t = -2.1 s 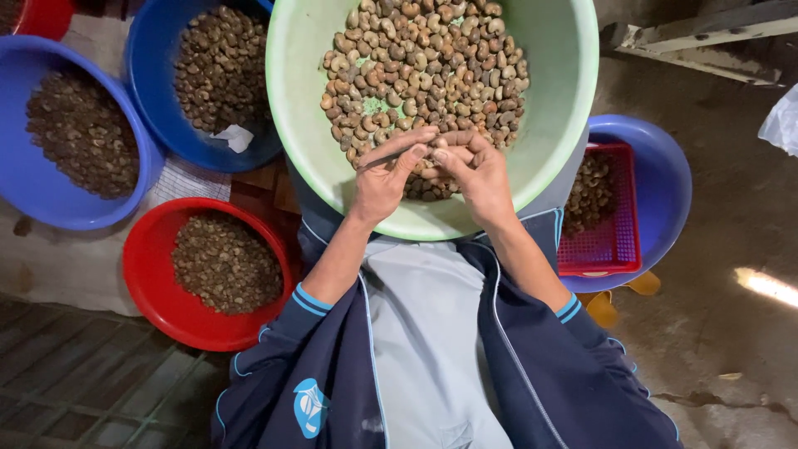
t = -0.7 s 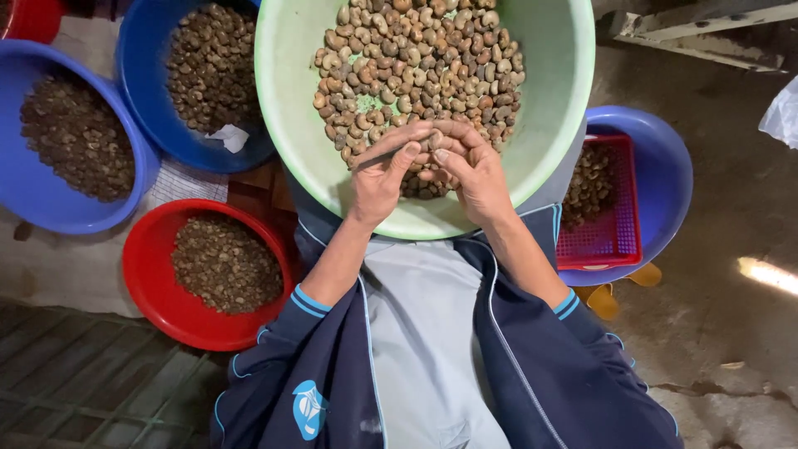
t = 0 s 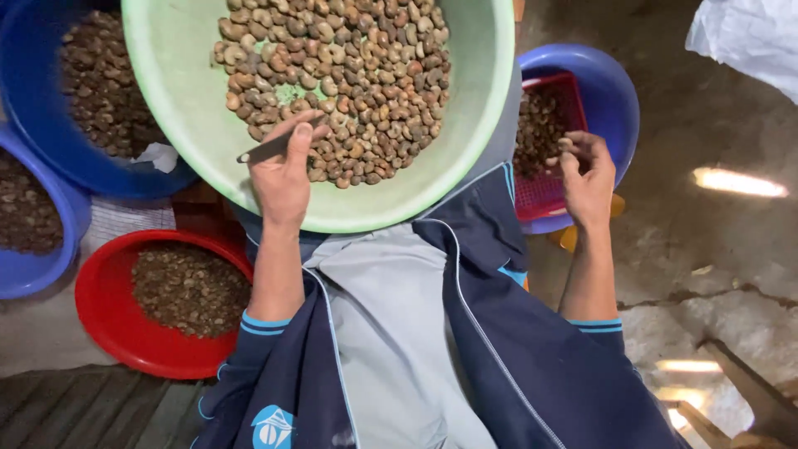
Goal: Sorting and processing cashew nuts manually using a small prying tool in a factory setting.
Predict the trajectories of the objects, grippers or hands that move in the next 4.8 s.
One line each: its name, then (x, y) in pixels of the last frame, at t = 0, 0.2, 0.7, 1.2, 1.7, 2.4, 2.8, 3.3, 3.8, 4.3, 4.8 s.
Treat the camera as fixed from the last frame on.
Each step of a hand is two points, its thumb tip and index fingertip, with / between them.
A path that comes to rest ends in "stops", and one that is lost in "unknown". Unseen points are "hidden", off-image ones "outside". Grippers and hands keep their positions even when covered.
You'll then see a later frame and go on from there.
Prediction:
small dark metal prying knife: (272, 147) (271, 146) (246, 163) (265, 158) (288, 159) (295, 163) (292, 167) (290, 167) (289, 167) (283, 162) (293, 167)
left hand: (305, 129)/(313, 115) (302, 128)/(310, 116) (272, 138)/(277, 122) (286, 140)/(295, 122) (313, 143)/(323, 127) (315, 146)/(326, 128) (314, 147)/(325, 128) (320, 149)/(329, 135) (318, 147)/(327, 134) (312, 141)/(321, 126) (320, 147)/(331, 131)
right hand: (567, 154)/(569, 136) (569, 184)/(575, 171) (351, 161)/(335, 151) (337, 153)/(338, 145) (354, 129)/(346, 109) (350, 119)/(340, 109) (348, 139)/(341, 113) (348, 142)/(341, 117) (348, 145)/(343, 118) (350, 145)/(346, 127) (349, 140)/(345, 118)

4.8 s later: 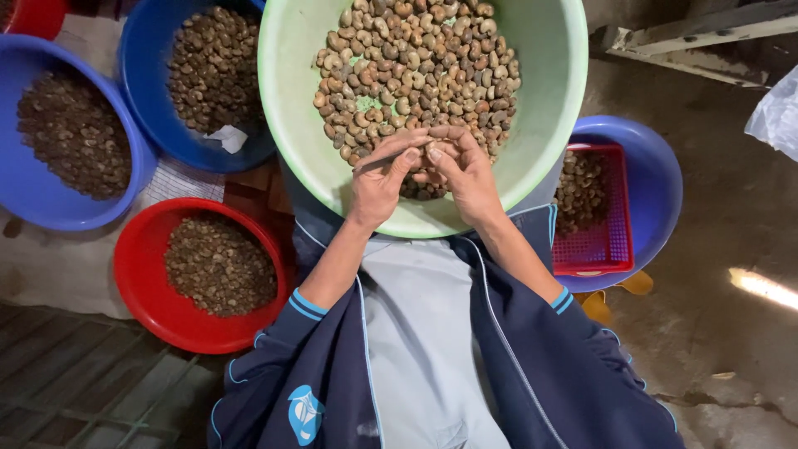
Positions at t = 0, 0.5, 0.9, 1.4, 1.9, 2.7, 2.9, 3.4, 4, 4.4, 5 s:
small dark metal prying knife: (383, 162) (381, 161) (377, 161) (367, 147) (359, 149) (363, 157) (381, 162) (383, 164) stops
left hand: (412, 150)/(424, 139) (409, 157)/(423, 143) (412, 153)/(422, 143) (394, 145)/(402, 133) (390, 141)/(392, 129) (390, 144)/(404, 132) (412, 152)/(425, 140) stops
right hand: (434, 151)/(434, 132) (435, 158)/(437, 136) (446, 158)/(452, 138) (611, 214)/(620, 212) (414, 167)/(422, 156) (436, 145)/(433, 120) (442, 150)/(439, 124) (437, 155)/(441, 129) (433, 160)/(437, 134) (429, 159)/(439, 132) (430, 163)/(446, 141)

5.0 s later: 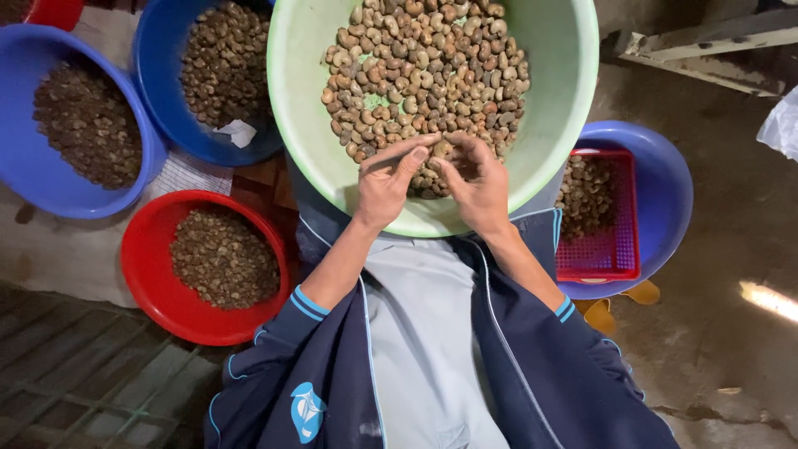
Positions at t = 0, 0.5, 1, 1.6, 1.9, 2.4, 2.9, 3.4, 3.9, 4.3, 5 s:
small dark metal prying knife: (391, 161) (392, 162) (391, 166) (397, 172) (394, 174) (365, 148) (356, 151) (356, 148) (385, 161) stops
left hand: (420, 150)/(432, 138) (419, 152)/(431, 139) (427, 154)/(439, 141) (438, 164)/(447, 147) (431, 162)/(442, 146) (398, 138)/(405, 130) (380, 138)/(392, 126) (377, 134)/(385, 120) (415, 151)/(428, 139) (421, 158)/(433, 145) (417, 157)/(431, 148)
right hand: (434, 162)/(451, 139) (430, 161)/(447, 140) (442, 156)/(442, 133) (450, 159)/(450, 133) (449, 163)/(450, 137) (602, 199)/(620, 186) (464, 160)/(460, 142) (398, 163)/(397, 155) (431, 154)/(434, 129) (430, 160)/(436, 134) (434, 162)/(439, 137)

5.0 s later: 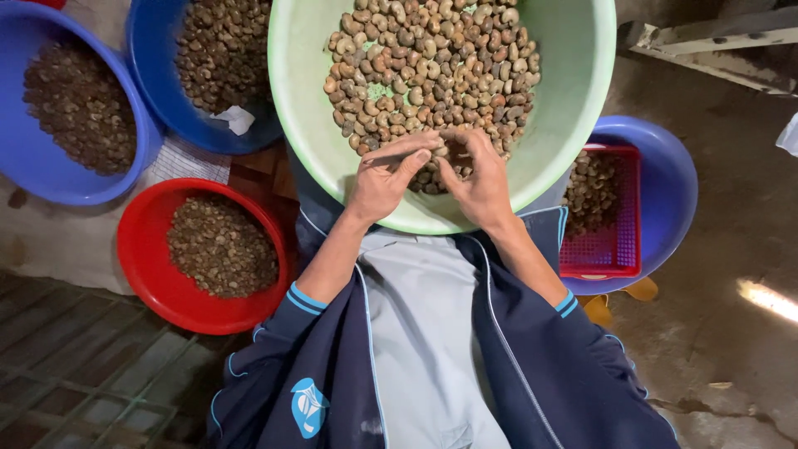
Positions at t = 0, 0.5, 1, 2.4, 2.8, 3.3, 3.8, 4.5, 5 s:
small dark metal prying knife: (393, 158) (390, 159) (392, 157) (402, 156) (401, 156) (376, 148) (362, 145) (364, 148) (379, 156)
cashew nut: (440, 150) (441, 149) (440, 148) (451, 141) (455, 139) (604, 160) hidden hidden hidden
left hand: (422, 153)/(436, 143) (419, 152)/(433, 139) (424, 150)/(436, 139) (436, 148)/(449, 138) (431, 151)/(444, 141) (407, 148)/(415, 144) (394, 136)/(407, 133) (387, 134)/(399, 121) (403, 141)/(416, 125)
right hand: (439, 158)/(444, 132) (439, 156)/(446, 133) (435, 159)/(446, 134) (454, 157)/(455, 128) (462, 153)/(454, 129) (602, 174)/(612, 147) (610, 191)/(629, 179) (421, 144)/(424, 138) (429, 140)/(428, 122)

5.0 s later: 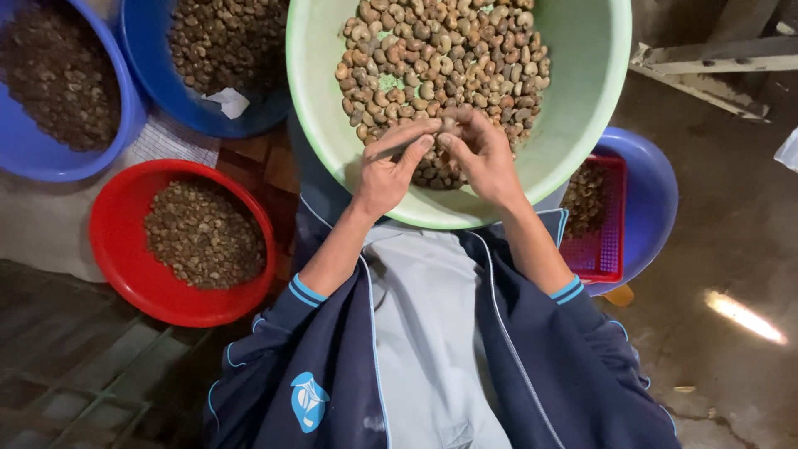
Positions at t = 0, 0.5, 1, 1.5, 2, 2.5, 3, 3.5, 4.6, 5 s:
small dark metal prying knife: (397, 148) (405, 148) (409, 150) (405, 153) (422, 163) (419, 164) (408, 151) stops
cashew nut: (446, 127) (454, 136) (457, 138) (454, 138) (465, 141) (465, 132) (462, 134) (463, 138) (451, 148) (454, 144)
left hand: (423, 135)/(437, 119) (436, 142)/(449, 128) (440, 144)/(454, 132) (441, 142)/(452, 126) (458, 151)/(467, 133) (455, 147)/(464, 132) (445, 145)/(460, 131) (439, 146)/(456, 127) (434, 147)/(448, 133) (437, 150)/(451, 143)
right hand: (445, 137)/(444, 119) (463, 143)/(461, 131) (462, 146)/(466, 131) (465, 146)/(463, 131) (463, 147)/(456, 130) (481, 138)/(460, 118) (467, 147)/(462, 122) (474, 146)/(466, 118) (454, 159)/(454, 130) (449, 158)/(456, 129)

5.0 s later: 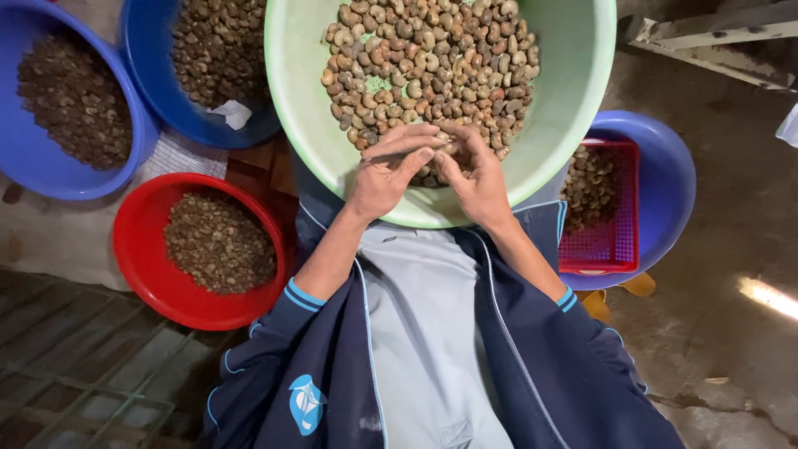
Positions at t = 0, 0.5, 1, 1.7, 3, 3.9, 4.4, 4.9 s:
cashew nut: (443, 142) (442, 149) (440, 150) (444, 147) (443, 156) (445, 162) (442, 161) (441, 153)
right hand: (438, 156)/(443, 127) (435, 158)/(442, 129) (436, 158)/(437, 137) (447, 155)/(444, 139) (453, 168)/(444, 134) (448, 171)/(444, 137) (442, 174)/(438, 150) (441, 165)/(439, 141)

